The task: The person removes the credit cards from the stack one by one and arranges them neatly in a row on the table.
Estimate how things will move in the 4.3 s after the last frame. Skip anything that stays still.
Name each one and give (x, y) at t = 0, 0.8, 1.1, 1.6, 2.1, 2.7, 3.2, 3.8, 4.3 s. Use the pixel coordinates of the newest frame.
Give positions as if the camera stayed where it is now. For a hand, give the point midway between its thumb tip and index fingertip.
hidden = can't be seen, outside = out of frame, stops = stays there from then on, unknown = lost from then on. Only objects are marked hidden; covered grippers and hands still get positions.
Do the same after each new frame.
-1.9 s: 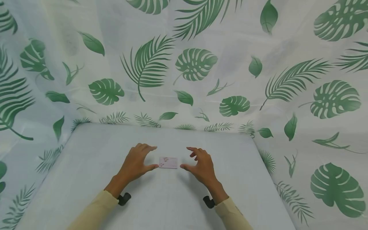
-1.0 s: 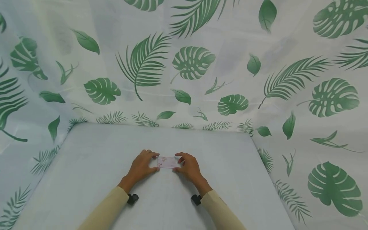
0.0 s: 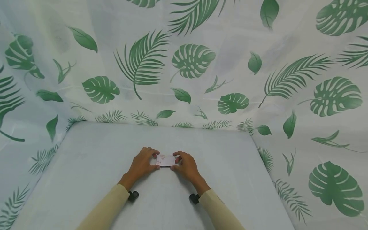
pale pink floral card: (166, 160) (160, 161) (156, 162) (149, 165) (142, 167) (132, 170) (124, 172) (116, 175) (111, 179)
left hand: (166, 160) (160, 160) (155, 162) (149, 164) (142, 166) (131, 169) (123, 171) (116, 175) (111, 177)
right hand: (178, 161) (174, 161) (170, 162) (164, 165) (158, 167) (148, 169) (141, 172) (134, 174) (128, 177)

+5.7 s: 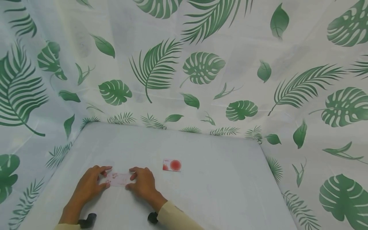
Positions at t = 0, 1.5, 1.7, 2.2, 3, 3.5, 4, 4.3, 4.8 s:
white card with a red circle: (172, 165) (172, 165) (172, 165) (172, 165) (172, 165) (172, 164) (169, 162) (165, 163) (158, 167)
left hand: (117, 176) (152, 163) (156, 163) (165, 163) (171, 163) (171, 162) (168, 160) (164, 162) (157, 165)
right hand: (135, 177) (177, 166) (180, 165) (185, 165) (185, 165) (185, 164) (182, 163) (178, 164) (171, 167)

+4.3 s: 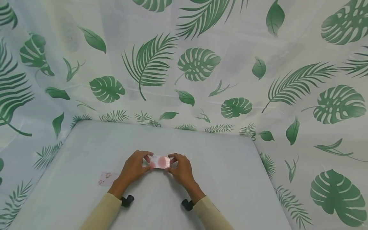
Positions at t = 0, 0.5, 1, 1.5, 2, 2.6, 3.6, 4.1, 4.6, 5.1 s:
white card with a red circle: (160, 162) (153, 166) (145, 169) (140, 172) (136, 176) (135, 179) (135, 180) (140, 182) stops
left hand: (159, 161) (152, 164) (143, 168) (138, 171) (134, 175) (133, 178) (135, 175) (142, 170) (150, 166) (158, 165)
right hand: (174, 162) (167, 166) (159, 169) (155, 173) (151, 177) (150, 178) (151, 178) (159, 173) (168, 168) (175, 166)

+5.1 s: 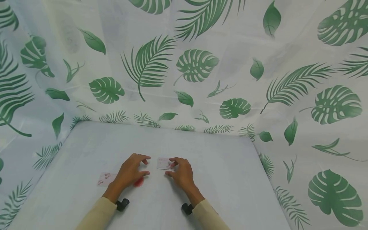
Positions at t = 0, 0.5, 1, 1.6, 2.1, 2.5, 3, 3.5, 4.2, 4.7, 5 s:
pale pink floral card: (166, 164) (166, 164) (166, 164) (166, 163) (167, 163) (165, 163) (163, 166) (161, 171) (158, 177) stops
left hand: (157, 165) (161, 165) (164, 163) (166, 163) (166, 162) (165, 163) (162, 165) (160, 170) (158, 177) stops
right hand: (174, 166) (179, 165) (180, 164) (179, 164) (180, 163) (179, 163) (177, 167) (174, 171) (172, 177) stops

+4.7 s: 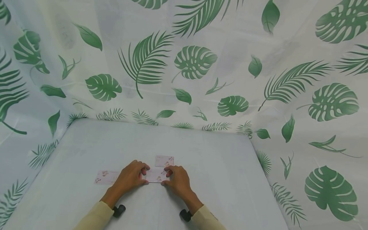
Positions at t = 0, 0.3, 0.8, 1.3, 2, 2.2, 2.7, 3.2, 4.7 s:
pale pink floral card: (164, 160) (164, 160) (164, 160) (164, 160) (165, 161) (165, 161) (165, 161) (165, 161) (173, 163)
left hand: (156, 175) (155, 175) (156, 173) (160, 166) (163, 161) (164, 161) (164, 160) (165, 160) (172, 163)
right hand: (170, 176) (170, 176) (172, 173) (176, 166) (178, 162) (179, 162) (178, 162) (178, 161) (186, 163)

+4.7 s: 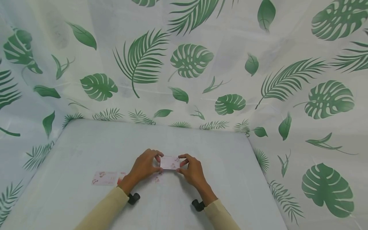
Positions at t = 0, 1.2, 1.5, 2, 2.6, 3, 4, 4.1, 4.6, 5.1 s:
pale pink floral card: (170, 163) (177, 175) stops
left hand: (169, 163) (176, 175) (176, 175) (173, 171) (166, 163) (162, 160) (162, 159) (162, 159) (164, 158) (166, 156)
right hand: (184, 163) (190, 175) (190, 176) (189, 171) (183, 163) (178, 161) (177, 161) (177, 161) (178, 159) (180, 158)

